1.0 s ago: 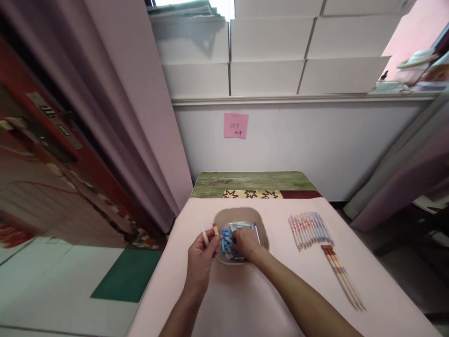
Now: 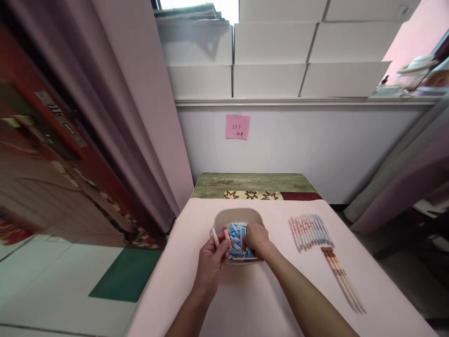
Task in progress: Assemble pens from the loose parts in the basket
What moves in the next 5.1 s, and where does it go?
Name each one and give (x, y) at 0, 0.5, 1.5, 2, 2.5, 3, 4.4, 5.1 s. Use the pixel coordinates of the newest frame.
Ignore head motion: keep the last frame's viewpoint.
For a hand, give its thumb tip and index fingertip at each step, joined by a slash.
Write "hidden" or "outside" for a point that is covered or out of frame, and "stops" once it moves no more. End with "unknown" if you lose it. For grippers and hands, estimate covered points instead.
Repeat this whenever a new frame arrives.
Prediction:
orange pen barrel: (227, 235) (221, 236) (228, 236) (226, 235) (218, 235) (212, 236) (214, 238) (217, 237)
white pen refill: (215, 237) (209, 239) (215, 239) (215, 236) (205, 237) (202, 240) (203, 241) (207, 239)
left hand: (230, 240)/(230, 235) (224, 241)/(223, 234) (230, 240)/(228, 236) (230, 237)/(229, 233) (221, 238)/(219, 233) (217, 238)/(215, 234) (218, 240)/(216, 238) (223, 239)/(219, 232)

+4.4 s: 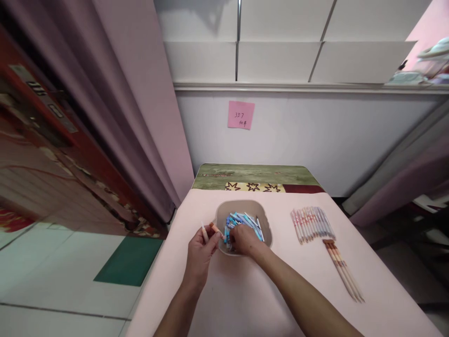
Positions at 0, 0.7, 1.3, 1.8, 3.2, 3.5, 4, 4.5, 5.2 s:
orange pen barrel: (216, 230) (219, 229) (227, 233) (236, 236) (235, 232) (236, 234) (238, 236) (230, 232) (238, 236)
white pen refill: (205, 233) (209, 231) (216, 234) (222, 238) (228, 240) (229, 238) (254, 222) (257, 234) (257, 240)
left hand: (220, 232)/(218, 230) (225, 232)/(221, 224) (234, 233)/(229, 233) (240, 239)/(238, 235) (246, 239)/(244, 234) (250, 240)/(249, 234) (246, 240)/(244, 236) (231, 234)/(232, 230) (232, 236)/(233, 231)
right hand: (237, 242)/(232, 242) (237, 228)/(237, 226) (242, 232)/(240, 229) (251, 228)/(246, 221) (246, 235)/(245, 230) (234, 240)/(234, 238) (250, 226)/(249, 224) (256, 236)/(253, 233) (255, 242)/(250, 234)

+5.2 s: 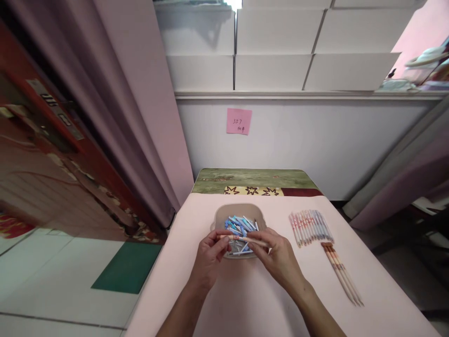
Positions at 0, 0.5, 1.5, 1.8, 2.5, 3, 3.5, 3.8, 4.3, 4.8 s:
orange pen barrel: (236, 238) (244, 242) (250, 261) (251, 264) (255, 284) (234, 318) (234, 295) (249, 265) (263, 285) (274, 301)
brown pen cap: hidden hidden hidden hidden hidden hidden hidden (262, 234) (269, 264) (276, 261)
left hand: (230, 238)/(230, 233) (230, 232)/(229, 234) (245, 252)/(239, 243) (250, 256)/(243, 247) (252, 267)/(243, 256) (235, 299)/(238, 294) (239, 276)/(240, 270) (253, 266)/(251, 258) (266, 284)/(263, 274) (276, 286)/(274, 277)
right hand: (252, 244)/(247, 236) (250, 247)/(250, 247) (256, 267)/(256, 266) (259, 273)/(258, 274) (263, 286)/(254, 288) (255, 236)/(252, 238) (251, 230)/(250, 226) (268, 240)/(260, 232) (281, 258)/(272, 247) (292, 269)/(285, 252)

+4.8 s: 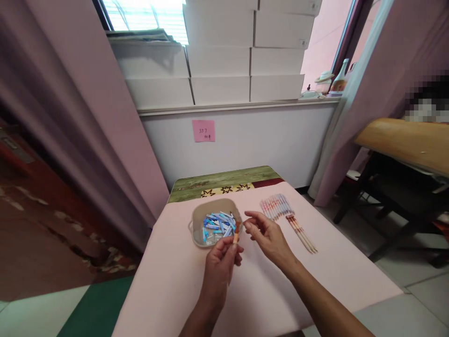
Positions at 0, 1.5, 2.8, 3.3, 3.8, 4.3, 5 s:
beige plastic basket: (217, 223) (217, 223) (218, 238) (218, 238) (218, 237) (214, 234) (219, 235)
orange pen barrel: (234, 251) (294, 229) (292, 235) stops
brown pen cap: (237, 227) (286, 217) (281, 219) stops
light blue pen barrel: hidden hidden hidden hidden hidden (215, 225) (196, 217)
left hand: (237, 244)/(238, 242) (226, 246)/(229, 236) (193, 248)/(187, 242) (193, 248)/(187, 243) (193, 249)/(188, 243) (205, 232)/(209, 228) (200, 217)/(204, 217)
right hand: (247, 227)/(244, 219) (297, 236)/(298, 237) (232, 238)/(225, 237) (224, 223)/(220, 219) (226, 237)/(227, 236) (214, 233)/(214, 234) (233, 210)/(231, 210)

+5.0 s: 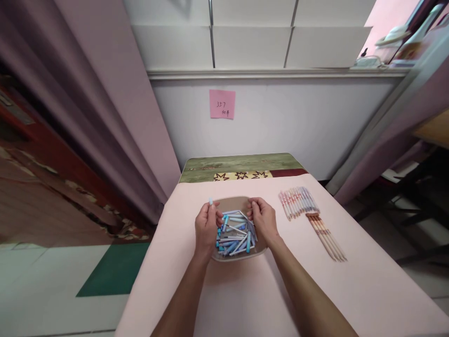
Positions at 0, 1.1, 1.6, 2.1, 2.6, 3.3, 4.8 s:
light blue pen barrel: (211, 204) hidden (230, 231) (211, 226) (213, 208) (212, 210) (215, 226)
white pen refill: hidden (244, 210) (237, 218) (243, 209) hidden hidden hidden
white pen refill with dark tip: hidden hidden hidden hidden hidden (244, 212) (264, 218)
left hand: (216, 206)/(220, 205) (219, 213)/(215, 205) (231, 224)/(230, 224) (208, 223)/(212, 219) (217, 209)/(219, 205) (213, 210)/(217, 207) (218, 228)/(217, 225)
right hand: (254, 201)/(250, 200) (249, 222)/(249, 218) (235, 230)/(240, 233) (253, 215)/(251, 212) (234, 235)/(232, 233) (247, 203)/(243, 206) (269, 219)/(268, 220)

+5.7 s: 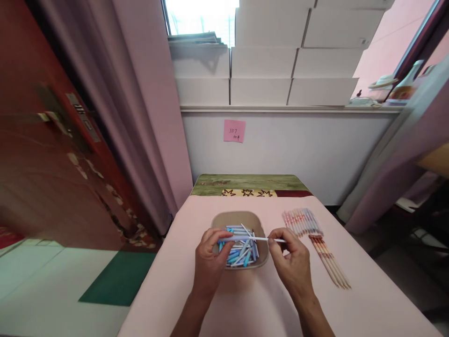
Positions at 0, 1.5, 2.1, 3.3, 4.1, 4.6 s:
light blue pen barrel: (235, 239) (242, 256) (245, 247) (234, 242) (239, 237) (236, 238)
white pen refill with dark tip: (268, 240) (247, 232) (254, 237) (266, 248) (252, 224) (245, 218)
left hand: (231, 241)/(232, 236) (243, 259)/(251, 249) (245, 253)/(243, 245) (235, 246)/(239, 239) (240, 238)/(245, 237) (241, 239)/(247, 239)
right hand: (272, 241)/(271, 243) (247, 230)/(247, 219) (260, 229)/(264, 228) (269, 251)/(267, 244) (254, 224)/(250, 225) (247, 216)/(244, 214)

